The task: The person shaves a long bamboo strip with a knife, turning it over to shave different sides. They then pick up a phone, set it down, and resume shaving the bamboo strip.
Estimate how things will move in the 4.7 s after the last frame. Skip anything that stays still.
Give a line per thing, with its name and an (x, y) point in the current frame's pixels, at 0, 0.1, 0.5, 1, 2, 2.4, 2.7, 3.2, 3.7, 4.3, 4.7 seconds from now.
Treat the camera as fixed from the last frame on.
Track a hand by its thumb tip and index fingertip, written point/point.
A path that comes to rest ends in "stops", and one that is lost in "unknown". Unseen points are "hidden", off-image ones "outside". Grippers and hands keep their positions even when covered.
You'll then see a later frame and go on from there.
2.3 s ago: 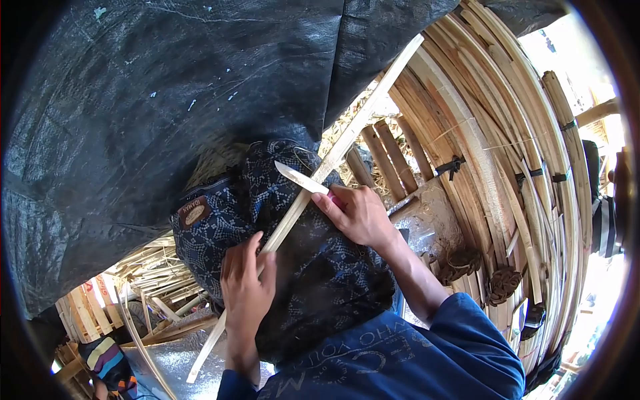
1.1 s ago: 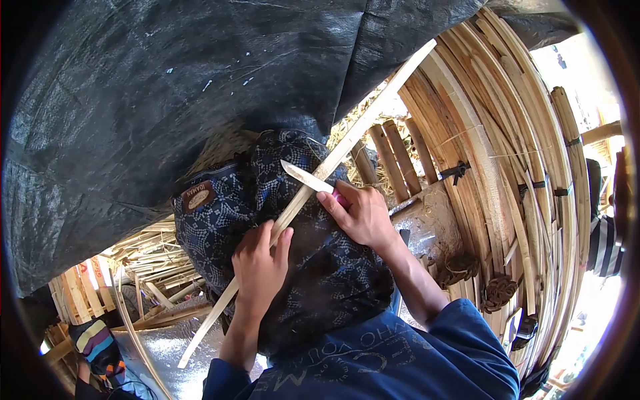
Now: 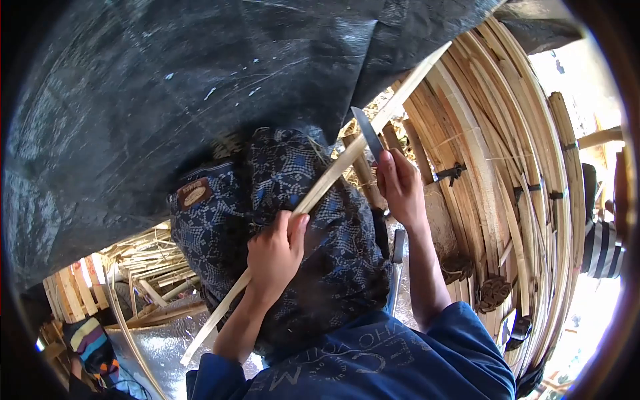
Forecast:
long bamboo strip: (314, 196) (316, 194) (313, 200) (314, 202) (312, 206) (314, 209) (313, 210) (312, 212) (313, 211) (315, 211) (321, 206)
knife with pink handle: (376, 148) (380, 145) (372, 147) (373, 146) (357, 165) (371, 151) (350, 172) (346, 173) (346, 175) (354, 168) (372, 154)
right hand: (383, 154)/(383, 173) (387, 149)/(387, 168) (366, 158)/(373, 178) (371, 160)/(371, 181) (369, 164)/(366, 185) (368, 163)/(364, 182) (365, 169)/(370, 195) (356, 178)/(356, 198) (355, 181)/(355, 199) (370, 169)/(367, 196) (377, 158)/(372, 182)

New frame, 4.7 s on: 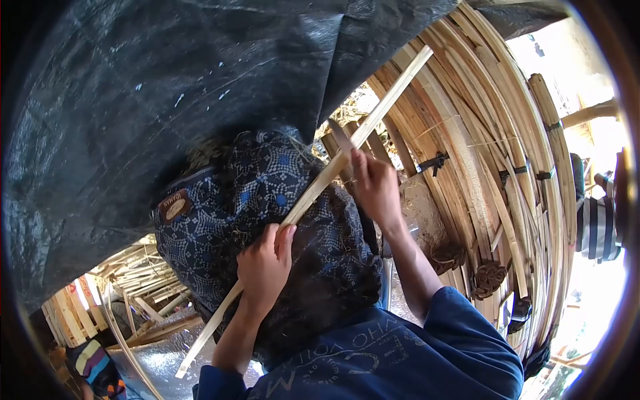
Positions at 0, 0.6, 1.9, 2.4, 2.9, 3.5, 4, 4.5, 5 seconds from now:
knife with pink handle: (349, 150) (353, 156) (353, 136) (365, 156) (341, 174) (350, 163) (317, 201) (339, 173) (361, 157)
right hand: (354, 154)/(351, 179) (363, 154)/(359, 173) (359, 143)/(362, 158) (368, 172)/(370, 157) (350, 189)/(356, 191) (353, 181)/(356, 186) (326, 214)/(336, 214) (342, 186)/(350, 198) (365, 165)/(360, 186)

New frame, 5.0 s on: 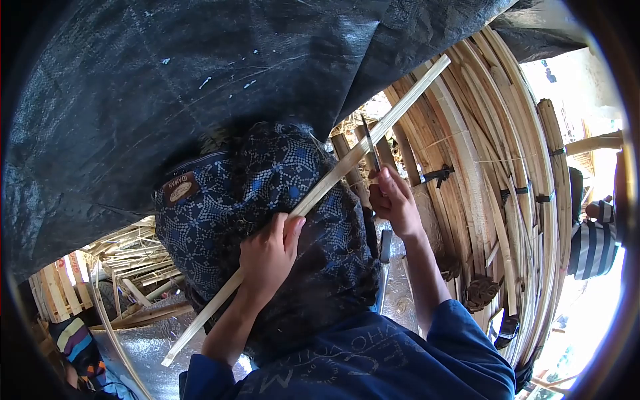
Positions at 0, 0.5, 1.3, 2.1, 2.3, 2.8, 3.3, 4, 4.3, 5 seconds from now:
knife with pink handle: (376, 160) (354, 179) (350, 202) (336, 179) (352, 212) (350, 195) (354, 205) (363, 198) (346, 183) (350, 200)
right hand: (380, 169)/(371, 189) (363, 190)/(364, 194) (352, 218)/(358, 223) (339, 198)/(347, 206) (353, 229)/(360, 239) (348, 209)/(358, 220) (351, 219)/(358, 229) (363, 213)/(369, 227) (343, 193)/(352, 204) (348, 213)/(355, 224)

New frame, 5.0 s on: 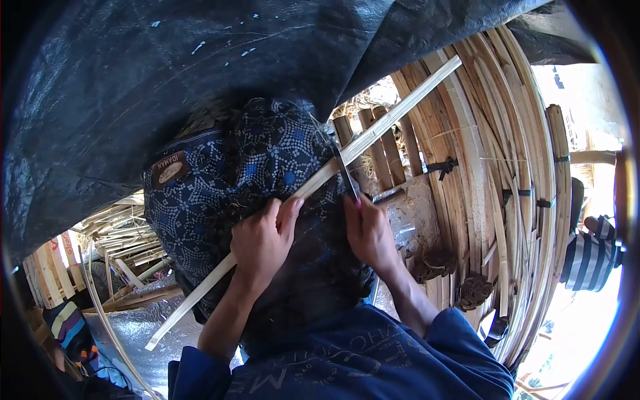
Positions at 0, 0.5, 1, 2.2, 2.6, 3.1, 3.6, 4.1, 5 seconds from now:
knife with pink handle: (351, 187) (333, 190) (371, 158) (349, 158) (380, 139) (374, 140) (353, 153) (352, 165) (412, 133)
left hand: (298, 202)/(281, 216) (299, 205)/(283, 217) (301, 204)/(283, 217) (305, 205)/(287, 217) (306, 207)/(289, 217) (305, 208)/(289, 217) (304, 210)/(290, 218) stops
right hand: (348, 201)/(354, 213) (338, 210)/(343, 202) (365, 171)/(372, 174) (357, 167)/(350, 188) (387, 146)/(372, 171) (382, 147)/(372, 172) (362, 159)/(358, 183) (372, 165)/(359, 179) (418, 142)/(395, 173)

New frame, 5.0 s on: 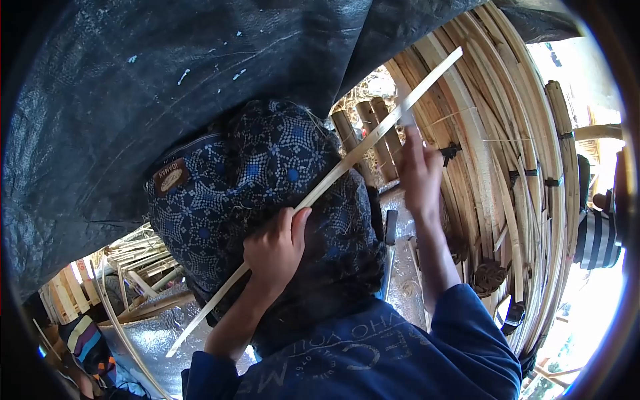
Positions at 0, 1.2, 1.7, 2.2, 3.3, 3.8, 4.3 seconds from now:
knife with pink handle: (407, 118) (343, 164) (344, 165) (339, 171) (345, 173) stops
right hand: (414, 127)/(394, 161) (369, 167)/(368, 167) (376, 157)/(368, 179) (364, 172)/(366, 167) (354, 183)/(356, 201) (368, 178)/(361, 189) (360, 181)/(357, 182)

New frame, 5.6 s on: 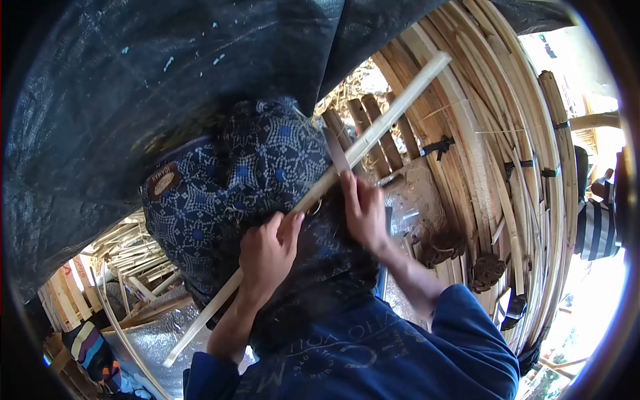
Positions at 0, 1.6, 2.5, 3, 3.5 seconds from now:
knife with pink handle: (341, 164) (323, 198) (368, 147) (370, 144) (365, 146)
right hand: (347, 174)/(343, 187) (377, 177)/(361, 182) (359, 172)/(357, 191) (362, 169)/(361, 194) (357, 177)/(354, 194)

